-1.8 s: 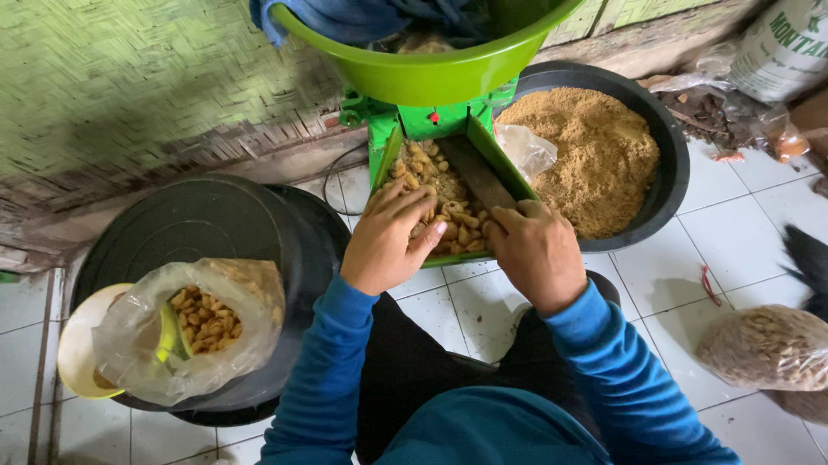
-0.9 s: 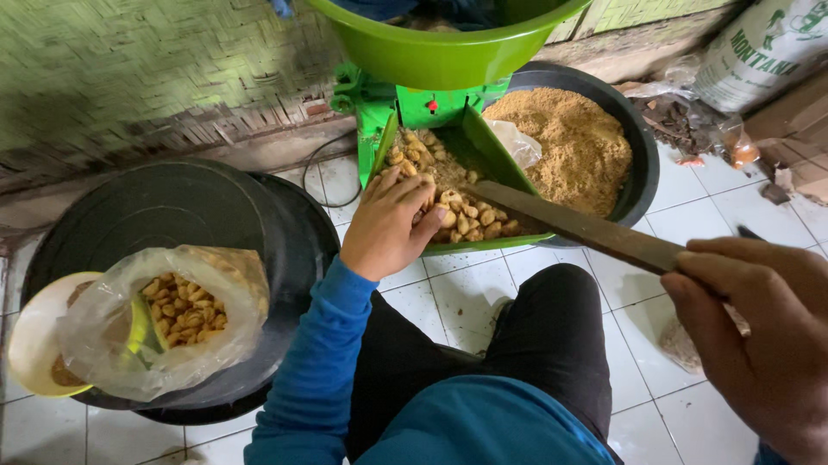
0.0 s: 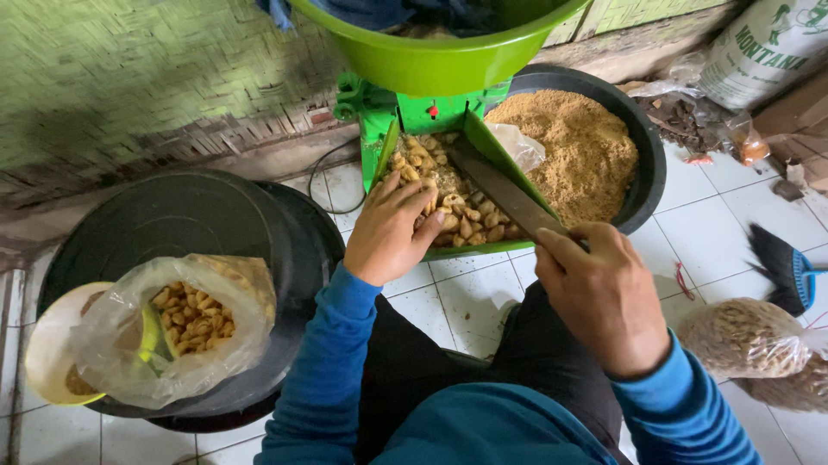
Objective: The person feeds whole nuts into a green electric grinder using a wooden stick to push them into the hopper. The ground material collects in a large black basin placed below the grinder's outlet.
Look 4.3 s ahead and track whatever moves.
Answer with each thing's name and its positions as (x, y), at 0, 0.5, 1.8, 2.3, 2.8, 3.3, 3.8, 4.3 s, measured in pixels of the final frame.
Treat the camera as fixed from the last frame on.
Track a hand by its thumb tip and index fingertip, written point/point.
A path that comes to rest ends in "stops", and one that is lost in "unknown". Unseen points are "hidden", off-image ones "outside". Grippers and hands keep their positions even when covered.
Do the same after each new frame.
flat wooden stick: (507, 195) (492, 174) (490, 168) (509, 185) (622, 215) (617, 215) (560, 198) (522, 182)
loose pile of whole nuts: (445, 196) (445, 196) (445, 196) (445, 196) (430, 188) (439, 187) (435, 182) (435, 182)
left hand: (442, 216)/(432, 188) (443, 216)/(435, 189) (440, 215)/(436, 188) (436, 213)/(433, 185) (482, 216)/(479, 195) (497, 227)/(493, 220) (501, 232)/(490, 223) (500, 233)/(490, 219)
right hand: (539, 251)/(541, 230) (512, 220)/(510, 205) (513, 208)/(514, 205) (545, 242)/(554, 221) (684, 266)/(732, 240) (670, 260)/(699, 239) (598, 258)/(607, 228) (550, 245)/(555, 217)

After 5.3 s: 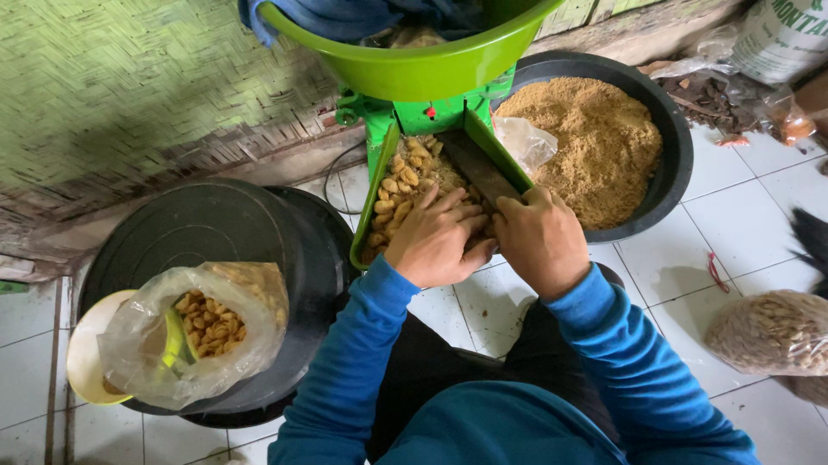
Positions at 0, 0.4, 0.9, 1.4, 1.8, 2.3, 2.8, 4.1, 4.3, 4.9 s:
flat wooden stick: (480, 172) (480, 171) (528, 193) (552, 218) (505, 189) (490, 175) (485, 172) (550, 228) (520, 206) (503, 186)
right hand: (498, 217)/(500, 203) (497, 217)/(499, 201) (572, 242)/(579, 219) (607, 281)/(612, 254) (542, 251)/(547, 234) (514, 224)/(516, 208) (510, 221)/(512, 206) (609, 308)/(602, 279) (565, 277)/(569, 249) (537, 251)/(539, 224)

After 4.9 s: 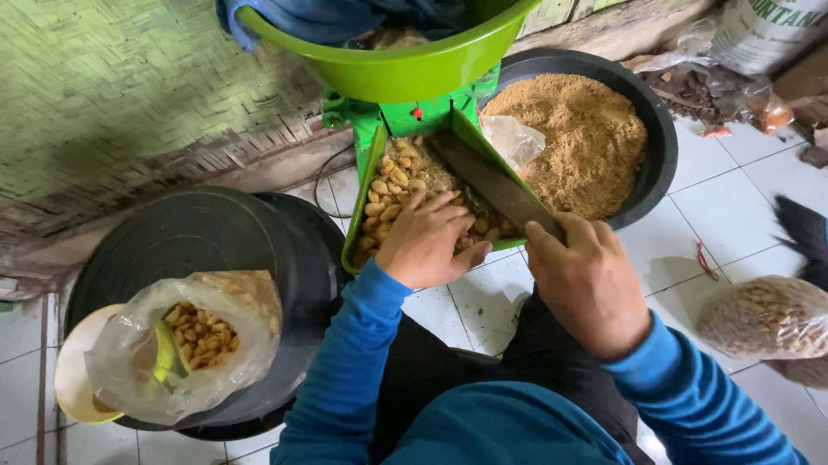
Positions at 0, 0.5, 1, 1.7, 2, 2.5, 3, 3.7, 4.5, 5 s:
flat wooden stick: (493, 185) (481, 178) (471, 172) (557, 204) (623, 203) (594, 214) (526, 209) (473, 177) (476, 173) (512, 181)
right hand: (529, 249)/(531, 221) (505, 234)/(507, 215) (493, 221)/(493, 212) (622, 251)/(630, 230) (697, 230)/(702, 212) (686, 237)/(689, 213) (590, 278)/(587, 259) (501, 226)/(502, 210) (507, 230)/(508, 213) (568, 246)/(582, 222)

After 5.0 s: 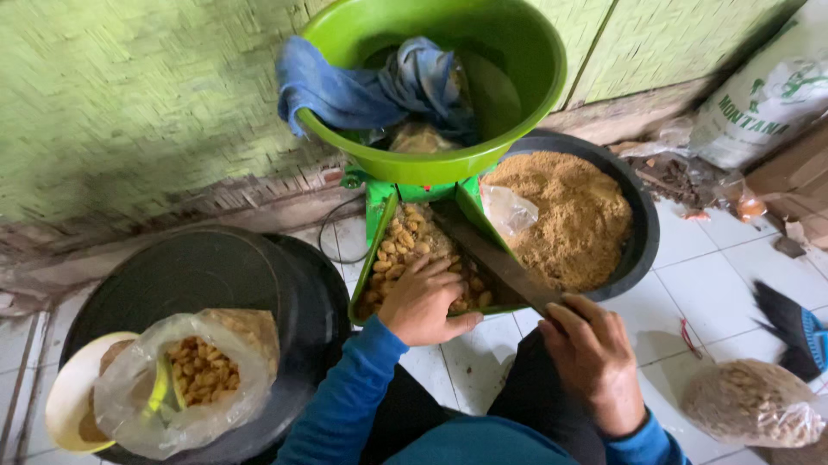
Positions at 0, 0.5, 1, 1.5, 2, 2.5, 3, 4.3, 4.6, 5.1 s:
flat wooden stick: (502, 265) (537, 264) (608, 286) (614, 252) (593, 223) (552, 288) (571, 297) (514, 274) (500, 263) (491, 250)
loose pile of whole nuts: (414, 254) (414, 254) (414, 254) (414, 254) (414, 254) (414, 249) (436, 263) stops
left hand: (477, 320)/(454, 297) (479, 313)/(469, 282) (478, 328)/(467, 302) (476, 325)/(468, 299) (474, 322)/(466, 299) (474, 321)/(467, 294) (467, 252)/(465, 239) (363, 225)/(355, 207) (421, 255)/(410, 229) (422, 259)/(408, 233)
right hand: (545, 322)/(556, 304) (592, 301)/(614, 290) (615, 268)/(637, 247) (607, 222)/(624, 195) (589, 192)/(602, 162) (601, 351)/(618, 321) (633, 361)/(649, 335) (551, 341)/(553, 312) (530, 325)/(529, 302) (512, 300)/(514, 282)

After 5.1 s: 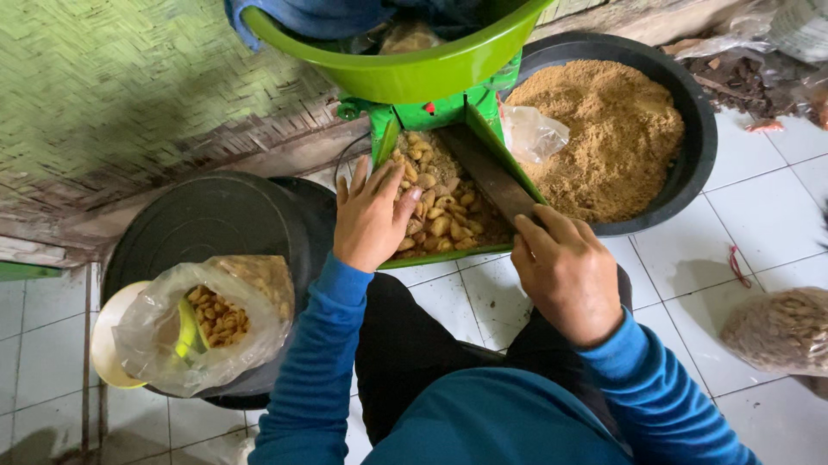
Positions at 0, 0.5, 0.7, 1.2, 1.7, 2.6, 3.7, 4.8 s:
flat wooden stick: (493, 178) (481, 170) (479, 166) (475, 165) (474, 165) (493, 180) (505, 213) (467, 171)
right hand: (520, 238)/(522, 216) (501, 226)/(503, 206) (499, 222)/(500, 202) (492, 220)/(493, 202) (491, 220)/(492, 203) (525, 237)/(527, 219) (544, 276)/(548, 252) (484, 219)/(486, 204)

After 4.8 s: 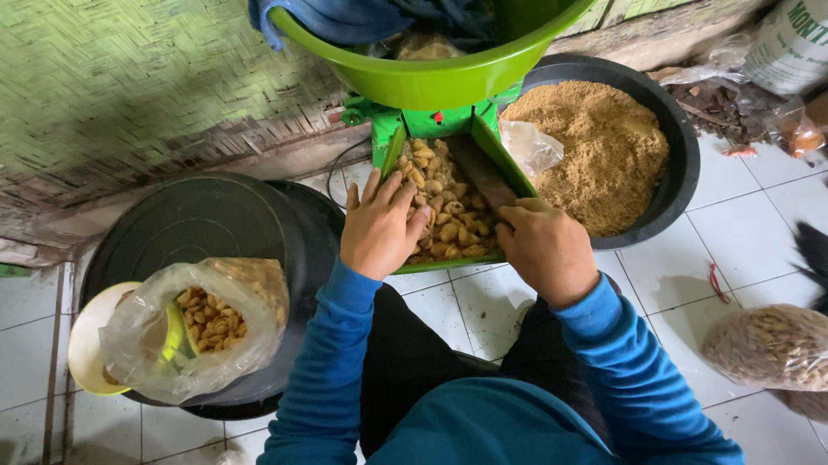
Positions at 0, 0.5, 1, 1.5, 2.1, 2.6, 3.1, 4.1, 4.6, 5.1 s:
flat wooden stick: (484, 177) (489, 179) (463, 189) (544, 225) (497, 224) (470, 192) (467, 184) (475, 195) (478, 213) (574, 255)
left hand: (426, 212)/(411, 185) (427, 212)/(410, 185) (411, 216)/(396, 192) stops
right hand: (499, 225)/(501, 211) (507, 231)/(509, 217) (494, 236)/(494, 217) (641, 291)/(653, 277) (548, 283)/(554, 263) (496, 241)/(497, 230) (485, 232)/(488, 221) (505, 247)/(507, 220) (524, 269)/(526, 241) (656, 358)/(663, 312)

